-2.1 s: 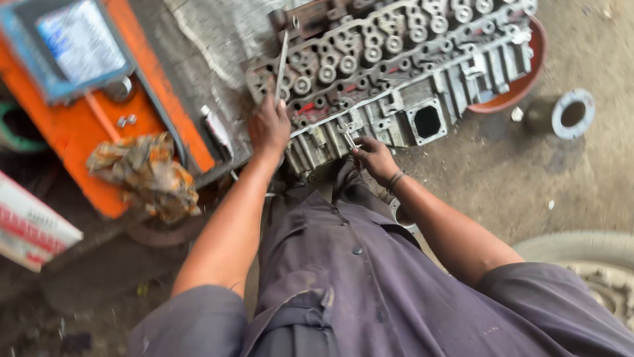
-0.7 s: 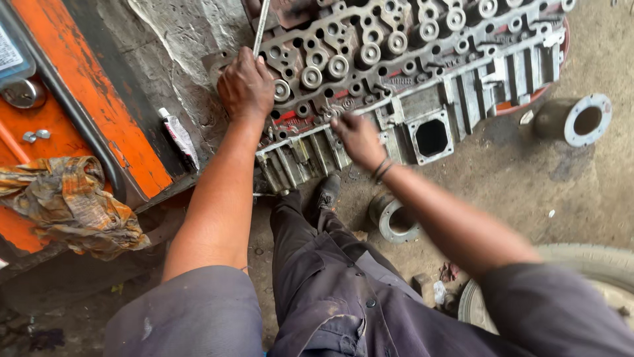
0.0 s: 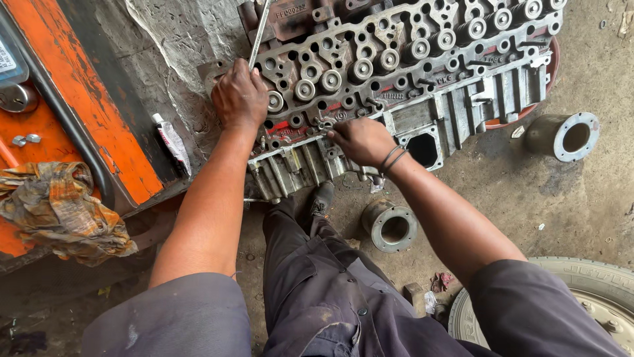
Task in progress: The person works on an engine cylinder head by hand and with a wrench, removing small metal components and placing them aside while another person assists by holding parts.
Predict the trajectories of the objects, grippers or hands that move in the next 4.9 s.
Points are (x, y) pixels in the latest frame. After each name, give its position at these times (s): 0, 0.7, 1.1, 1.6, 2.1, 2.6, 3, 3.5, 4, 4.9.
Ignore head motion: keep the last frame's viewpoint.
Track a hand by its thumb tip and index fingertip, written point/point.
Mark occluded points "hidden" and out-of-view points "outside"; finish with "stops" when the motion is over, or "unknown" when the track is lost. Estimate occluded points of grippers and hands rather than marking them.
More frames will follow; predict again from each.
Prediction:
short open-end spanner: (339, 131) (315, 145) (339, 133) (337, 127) (335, 125) (335, 126) (314, 143) (337, 129) (326, 142) (334, 123)
right hand: (329, 131)/(341, 137) (308, 138)/(304, 148) (333, 134)/(336, 134) (327, 132)/(329, 128) (329, 129)/(332, 128) (331, 130)/(335, 128) (311, 135)/(304, 144) (330, 131)/(337, 130) (319, 132)/(312, 144) (328, 128)/(334, 125)

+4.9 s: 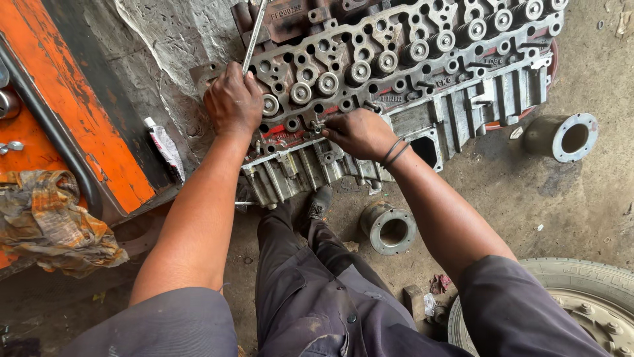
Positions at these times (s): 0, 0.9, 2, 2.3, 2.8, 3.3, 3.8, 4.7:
short open-end spanner: (330, 127) (315, 157) (311, 141) (331, 140) (328, 130) (324, 147) (308, 146) (325, 148)
right hand: (324, 133)/(330, 129) (317, 145)/(303, 157) (314, 139)/(297, 152) (321, 137)/(328, 144) (318, 131)/(326, 136) (322, 146)/(321, 158) (311, 143)/(298, 156) (319, 147)/(325, 161)

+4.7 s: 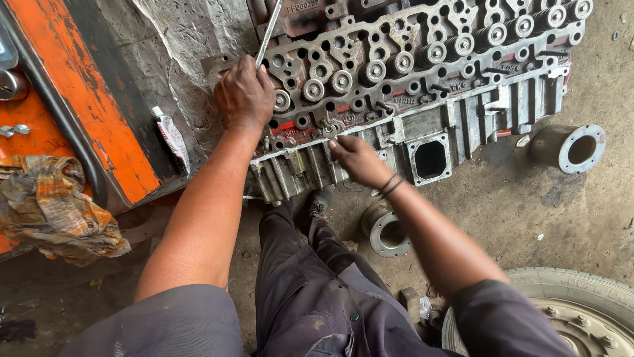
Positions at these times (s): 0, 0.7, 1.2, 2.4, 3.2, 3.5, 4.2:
short open-end spanner: (336, 144) (336, 120) (336, 101) (402, 115) (330, 133) (333, 136) (267, 158)
right hand: (330, 142)/(335, 157) (349, 105)/(357, 113) (328, 84)/(341, 79) (390, 121)/(393, 110) (320, 131)/(335, 136) (319, 127)/(331, 128) (252, 153)/(261, 146)

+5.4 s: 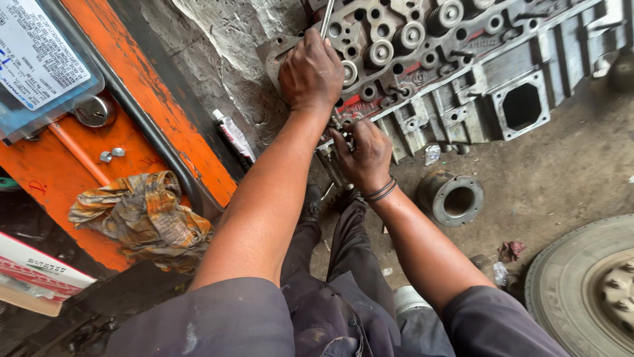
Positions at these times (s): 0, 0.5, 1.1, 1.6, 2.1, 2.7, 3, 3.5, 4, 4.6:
long ring wrench: (326, 22) (323, 28) (323, 31) (324, 35) stops

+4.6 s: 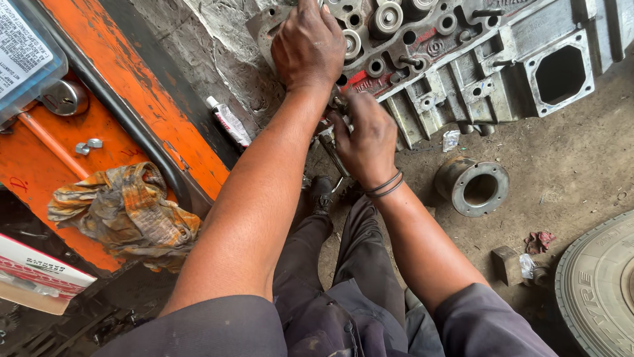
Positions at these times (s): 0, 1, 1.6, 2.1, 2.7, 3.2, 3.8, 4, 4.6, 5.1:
long ring wrench: (321, 3) outside outside (302, 58) (284, 146) (295, 138) (326, 106) (337, 103) (335, 100) (310, 143)
short open-end spanner: (347, 122) (352, 118) (355, 117) (398, 174) (387, 207) (394, 187) (375, 149) (374, 142) stops
small hex nut: hidden hidden hidden hidden hidden (359, 181) (345, 126) (348, 124) (346, 124) (351, 123)
left hand: (320, 6)/(314, 9) (323, 1)/(318, 11) (314, 7)/(308, 10) (317, 31)/(317, 40) (318, 176)/(326, 180) (320, 172)/(330, 171) (340, 132)/(341, 126) (348, 126)/(349, 113) (337, 127)/(345, 117) (314, 184)/(317, 178)
right hand: (328, 113)/(346, 97) (336, 110)/(348, 95) (338, 120)/(347, 97) (373, 167)/(376, 155) (351, 201)/(359, 186) (361, 186)/(369, 173) (357, 135)/(355, 126) (355, 128)/(355, 123) (353, 129)/(352, 121) (341, 127)/(358, 117)

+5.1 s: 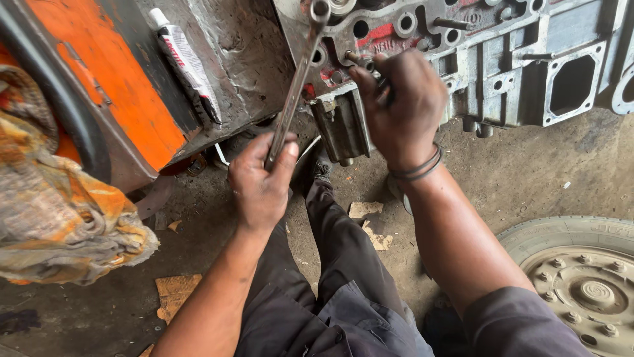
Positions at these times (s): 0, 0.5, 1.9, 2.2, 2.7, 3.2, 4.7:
long ring wrench: (296, 89) (312, 119) (339, 146) (382, 169) (422, 138) (447, 152) (405, 139)
short open-end spanner: (388, 94) (389, 94) (424, 125) (362, 177) (340, 107) (319, 110) (357, 95)
left hand: (294, 145)/(296, 139) (309, 166)/(312, 158) (325, 193)/(328, 184) (350, 193)/(341, 182) (336, 133)/(340, 129) (325, 136)/(329, 125) (361, 102)/(353, 69)
right hand: (351, 71)/(378, 61) (360, 69)/(383, 64) (387, 116)/(385, 104) (387, 135)/(357, 152) (455, 103)/(391, 95) (461, 121)/(422, 151) (423, 113)/(393, 123)

